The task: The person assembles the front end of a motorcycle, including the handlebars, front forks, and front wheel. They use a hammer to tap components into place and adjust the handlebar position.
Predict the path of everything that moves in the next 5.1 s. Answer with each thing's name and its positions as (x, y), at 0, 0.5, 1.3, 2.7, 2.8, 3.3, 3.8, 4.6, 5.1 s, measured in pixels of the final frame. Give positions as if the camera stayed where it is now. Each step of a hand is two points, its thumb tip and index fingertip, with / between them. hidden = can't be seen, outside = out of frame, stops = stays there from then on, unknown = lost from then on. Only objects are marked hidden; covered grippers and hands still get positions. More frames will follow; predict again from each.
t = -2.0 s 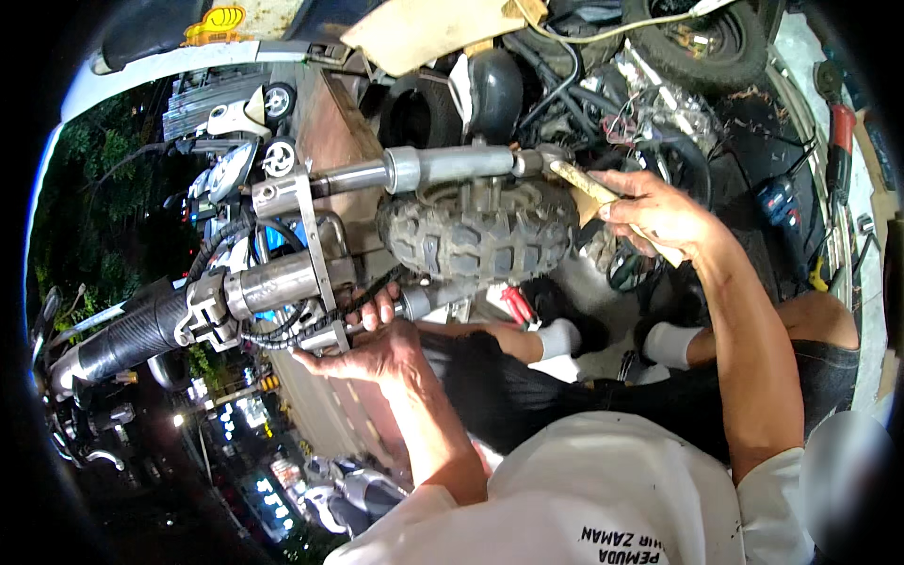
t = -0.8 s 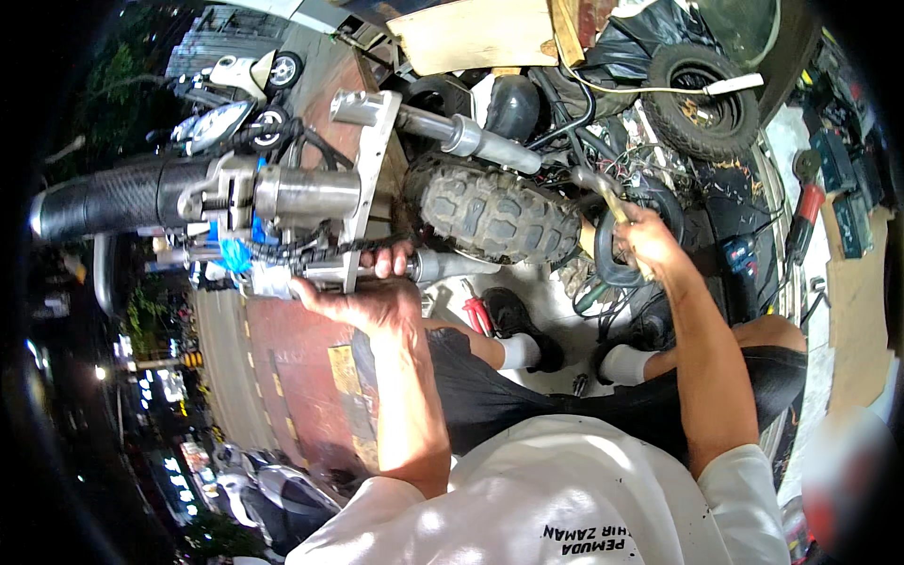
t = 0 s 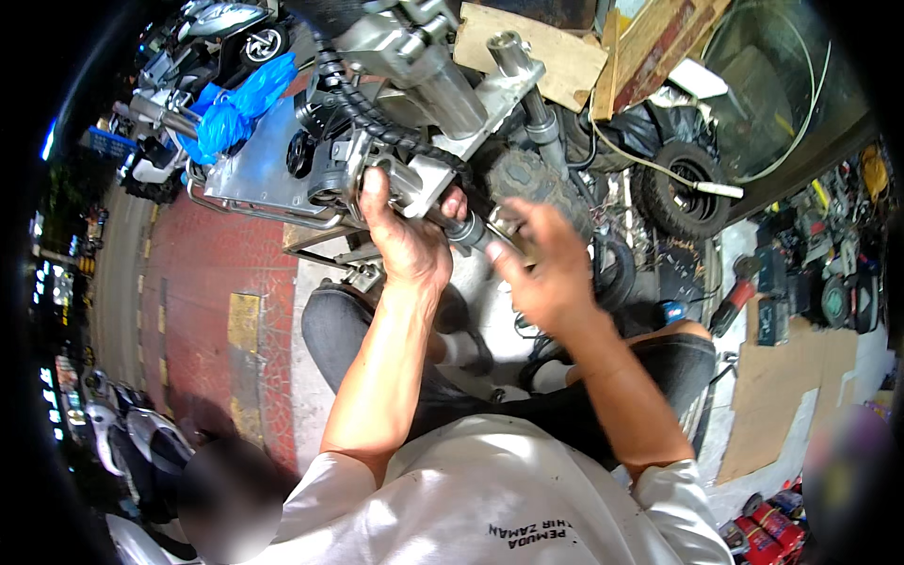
wooden-handled hammer: hidden hidden hidden hidden hidden hidden (564, 295) (621, 278) (536, 323)
scooter front fork assembly with carbon stem and wheel: (463, 119) (482, 115) (528, 123) (455, 136) (458, 134) (458, 137) (457, 126) (471, 127) (460, 122)
left hand: (364, 170)/(425, 159) (391, 173)/(440, 171) (495, 195)/(474, 169) (474, 210)/(480, 217) (473, 211)/(478, 216) (453, 222)/(466, 212) (449, 222)/(461, 211) (460, 224)/(466, 212) (436, 216)/(448, 209)
right hand: (508, 244)/(519, 207) (508, 245)/(487, 253) (540, 245)/(521, 247) (517, 248)/(501, 278) (516, 247)/(501, 276) (508, 250)/(492, 283) (559, 301)/(572, 298) (620, 288)/(615, 297) (537, 320)/(528, 331)

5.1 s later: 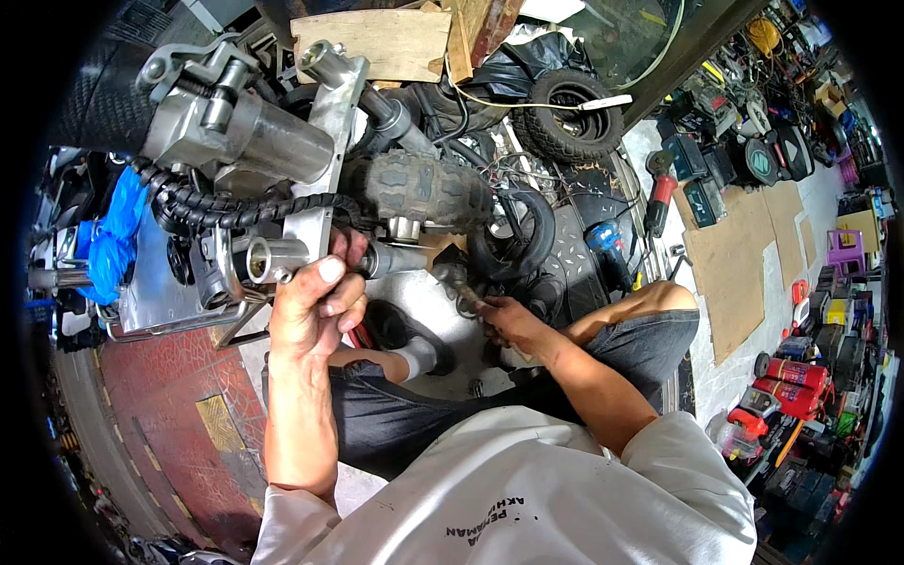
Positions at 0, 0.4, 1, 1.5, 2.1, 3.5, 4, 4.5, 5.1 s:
wooden-handled hammer: (477, 304) (471, 301) (465, 295) (493, 286) (498, 191) (529, 229) hidden hidden hidden
scooter front fork assembly with carbon stem and wheel: (314, 155) (316, 154) (317, 153) (321, 149) (289, 175) (322, 161) (357, 179) (344, 191) (345, 146)
left hand: (329, 266)/(339, 251) (329, 262)/(339, 253) (325, 260)/(341, 240) (329, 261)/(337, 251) (283, 285)/(304, 263) (325, 276)/(338, 252) (353, 304)/(366, 277) (331, 292)/(355, 261) (341, 231)/(334, 224)
right hand: (476, 301)/(473, 314) (465, 301)/(465, 308) (463, 303)/(465, 310) (490, 295)/(490, 296) (512, 196)/(501, 203) (522, 233)/(529, 218) (403, 150)/(386, 124) (392, 138)/(382, 127) (384, 106)/(376, 101)

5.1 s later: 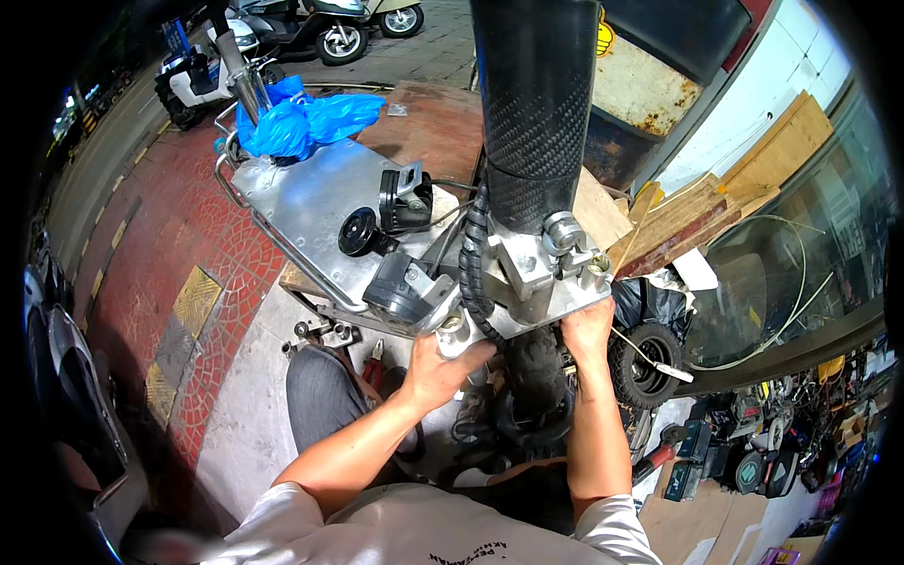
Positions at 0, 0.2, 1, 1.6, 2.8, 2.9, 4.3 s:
scooter front fork assembly with carbon stem and wheel: (528, 294) (523, 298) (517, 305) (522, 306) (578, 322) (577, 321) (535, 292)
left hand: (485, 346)/(481, 333) (480, 344)/(485, 319) (476, 350)/(481, 340) (480, 382)/(497, 348) (527, 401)/(505, 338) (527, 401)/(504, 336) (523, 381)/(510, 337)
right hand: (566, 289)/(564, 280) (565, 291)/(563, 277) (557, 293)/(556, 285) (518, 405)/(532, 383) (479, 398)/(486, 381) (480, 401)/(486, 383) (474, 363)/(480, 347)

